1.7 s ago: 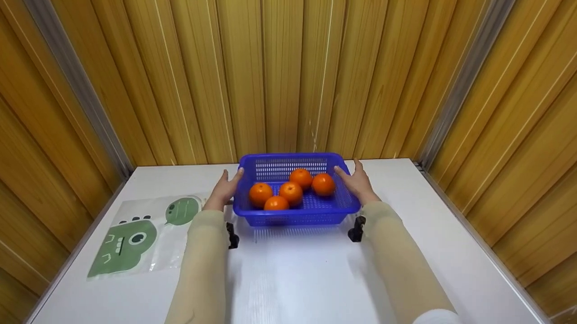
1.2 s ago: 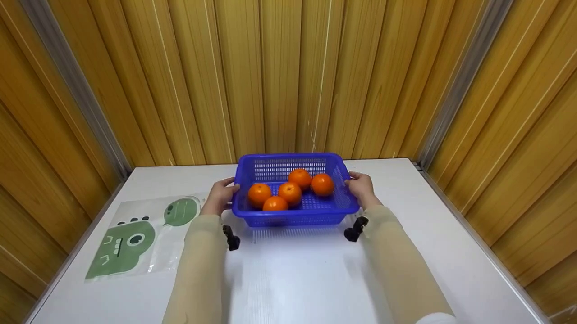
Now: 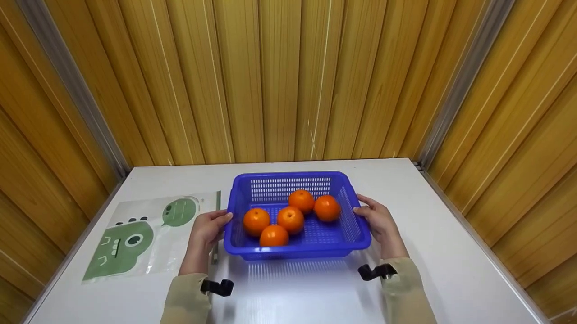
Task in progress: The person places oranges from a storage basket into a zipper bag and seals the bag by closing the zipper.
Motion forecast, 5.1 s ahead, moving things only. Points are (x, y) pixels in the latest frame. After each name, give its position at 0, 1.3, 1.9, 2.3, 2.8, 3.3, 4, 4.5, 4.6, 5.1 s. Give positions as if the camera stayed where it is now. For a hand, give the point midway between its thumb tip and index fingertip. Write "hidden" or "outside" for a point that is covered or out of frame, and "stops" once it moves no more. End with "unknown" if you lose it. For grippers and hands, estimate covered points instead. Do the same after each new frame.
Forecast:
clear zipper bag with green dinosaur print: (151, 235) (151, 235) (151, 235) (150, 238) (149, 244) (149, 244) (165, 233) (184, 232) stops
orange: (274, 238) (274, 250) stops
left hand: (236, 216) (233, 226) (213, 228) (210, 238) (212, 246) (204, 243) (207, 221) (225, 220) (228, 220) (230, 220)

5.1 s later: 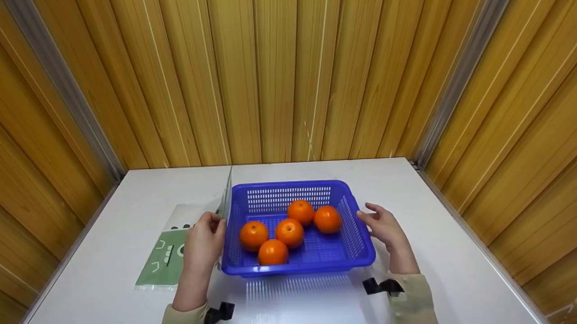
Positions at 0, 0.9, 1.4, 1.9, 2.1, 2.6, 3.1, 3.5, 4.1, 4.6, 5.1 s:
clear zipper bag with green dinosaur print: (183, 238) (184, 238) (184, 238) (184, 238) (191, 236) (196, 238) (207, 237) (213, 236) stops
left hand: (228, 224) (227, 224) (225, 225) (223, 227) (214, 221) (164, 223) (187, 218) (201, 210) (208, 209) stops
right hand: (366, 210) (236, 217) (229, 225) (231, 227) (240, 226) (265, 221) (267, 222) (266, 226) (270, 222) (269, 243) (265, 256)

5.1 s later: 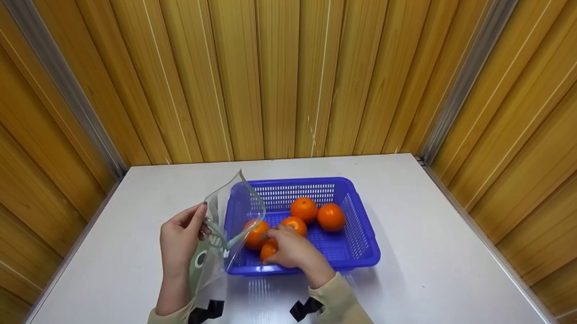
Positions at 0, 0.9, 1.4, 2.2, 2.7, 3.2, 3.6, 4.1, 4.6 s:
orange: (271, 252) (273, 253) (272, 248) (278, 233) (272, 225) (256, 214) (238, 213) (230, 216) (221, 220)
right hand: (267, 255) (272, 258) (267, 254) (272, 230) (268, 221) (251, 209) (232, 211) (225, 216) (250, 203)

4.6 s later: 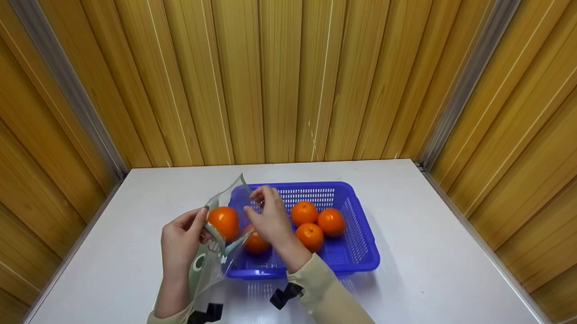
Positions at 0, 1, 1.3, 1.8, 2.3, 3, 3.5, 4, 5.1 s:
clear zipper bag with green dinosaur print: (215, 241) (203, 233) (207, 232) (210, 232) stops
orange: (222, 223) (198, 255) stops
left hand: (211, 213) (180, 205) (187, 205) (192, 206) (194, 206) stops
right hand: (251, 207) (254, 204) (255, 205) (264, 204) (286, 205) (296, 223) (298, 237) (304, 245) (300, 234)

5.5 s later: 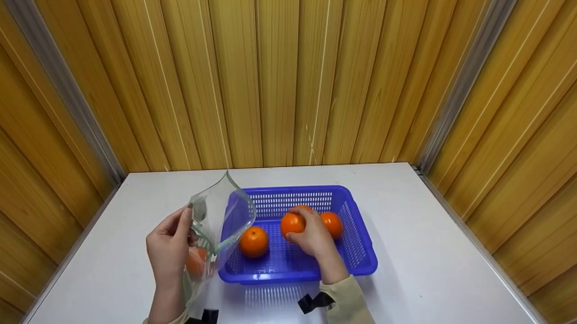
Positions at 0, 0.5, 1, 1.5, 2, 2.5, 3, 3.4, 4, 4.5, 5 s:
orange: (294, 226) (287, 214) (273, 209) (244, 210) (228, 219) (223, 220) (208, 227) (207, 226) (208, 230) (203, 236) (204, 236)
right hand: (293, 225) (290, 212) (276, 209) (246, 212) (227, 222) (228, 222) (229, 220) (234, 217) (250, 202) (264, 190) (267, 196)

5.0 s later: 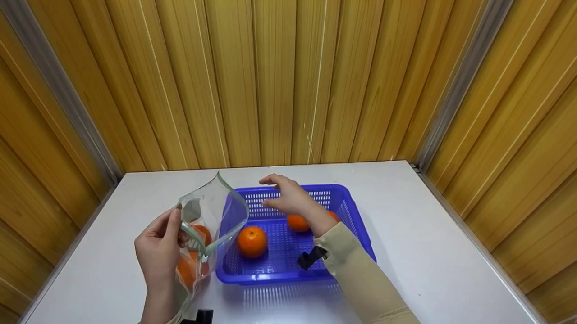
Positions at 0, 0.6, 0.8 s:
right hand: (265, 196) (259, 223) (257, 231)

